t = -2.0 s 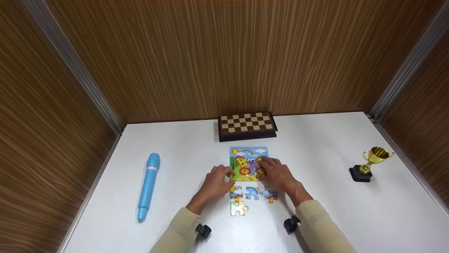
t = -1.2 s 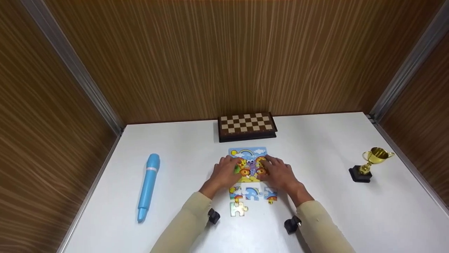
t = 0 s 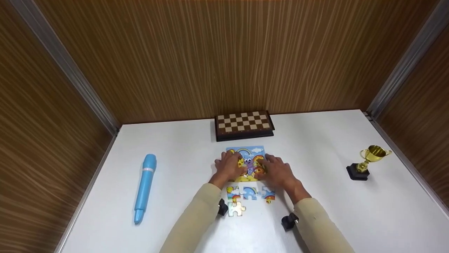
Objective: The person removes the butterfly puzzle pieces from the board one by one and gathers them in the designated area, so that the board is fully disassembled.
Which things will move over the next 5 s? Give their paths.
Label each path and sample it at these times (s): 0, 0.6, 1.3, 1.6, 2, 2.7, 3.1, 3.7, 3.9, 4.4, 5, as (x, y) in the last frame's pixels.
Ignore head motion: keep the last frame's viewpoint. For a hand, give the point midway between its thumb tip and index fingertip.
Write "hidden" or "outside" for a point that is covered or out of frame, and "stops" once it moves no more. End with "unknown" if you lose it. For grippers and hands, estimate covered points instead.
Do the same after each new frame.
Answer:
butterfly face puzzle piece: (248, 162) (248, 162) (248, 161) (247, 160) (247, 166) (250, 189) (255, 203) (254, 209) stops
left hand: (248, 161) (248, 161) (247, 156) (247, 152) (245, 158) (250, 178) (255, 194) (254, 199) (254, 199) (255, 202) (255, 191)

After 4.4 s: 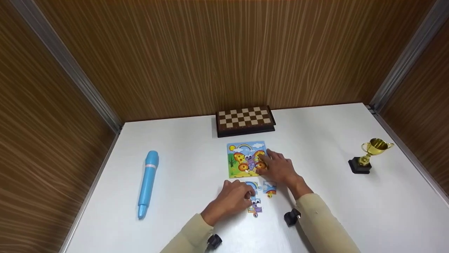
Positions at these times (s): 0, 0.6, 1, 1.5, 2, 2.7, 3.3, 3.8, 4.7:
yellow wing puzzle piece: (260, 156) (260, 156) (260, 156) (260, 156) (260, 156) (260, 156) (261, 156) (260, 155) (260, 168)
left hand: (256, 196) (256, 186) (251, 170) (251, 159) (256, 156) (260, 155) (260, 155) (259, 151) (259, 163)

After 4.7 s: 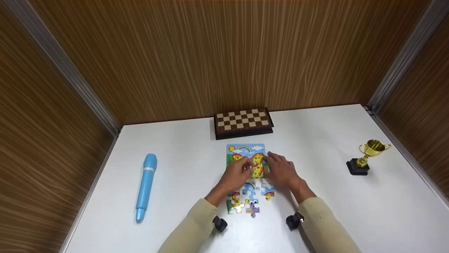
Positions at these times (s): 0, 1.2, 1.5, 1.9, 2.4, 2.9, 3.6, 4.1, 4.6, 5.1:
yellow wing puzzle piece: (257, 170) (270, 202) stops
left hand: (257, 165) (269, 197) (270, 198) (266, 192) (245, 174) (238, 168) stops
right hand: (267, 162) (265, 163) (265, 162) (265, 163) (265, 162) (265, 161) (260, 167) (257, 173) stops

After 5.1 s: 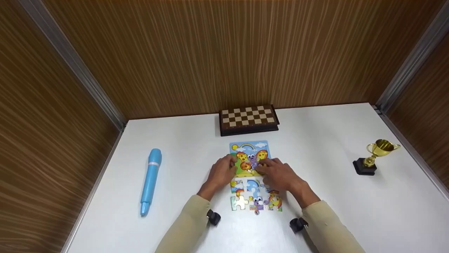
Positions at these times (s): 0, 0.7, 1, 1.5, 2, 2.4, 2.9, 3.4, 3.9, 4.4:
green corner puzzle piece: (239, 169) (239, 172) (239, 183) (242, 201) (242, 213) (241, 220) stops
left hand: (241, 163) (239, 165) (240, 174) (245, 191) (243, 204) (243, 211) (244, 196) (242, 179) (245, 168) (251, 165)

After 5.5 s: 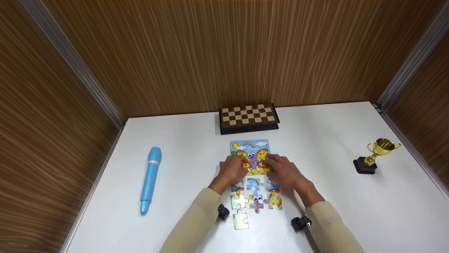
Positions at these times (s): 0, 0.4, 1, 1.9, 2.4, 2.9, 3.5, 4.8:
butterfly body puzzle piece: (253, 167) (252, 164) (250, 165) (251, 185) (255, 199) (259, 216) (259, 221) (259, 221)
left hand: (252, 164) (251, 163) (251, 162) (252, 183) (255, 197) (258, 212) (258, 209) (265, 168)

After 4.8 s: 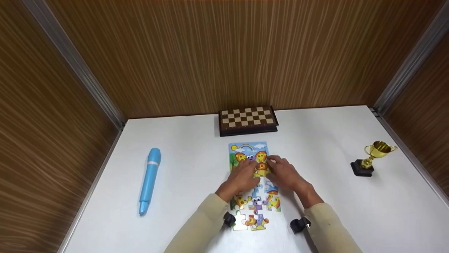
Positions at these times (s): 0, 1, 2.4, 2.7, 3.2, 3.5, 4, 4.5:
orange wing corner puzzle piece: (262, 169) (262, 169) (262, 176) (263, 185) (267, 197) (271, 210) (275, 220) (276, 226)
left hand: (263, 170) (263, 163) (261, 170) (264, 176) (272, 186) (277, 196) (279, 208) (277, 215)

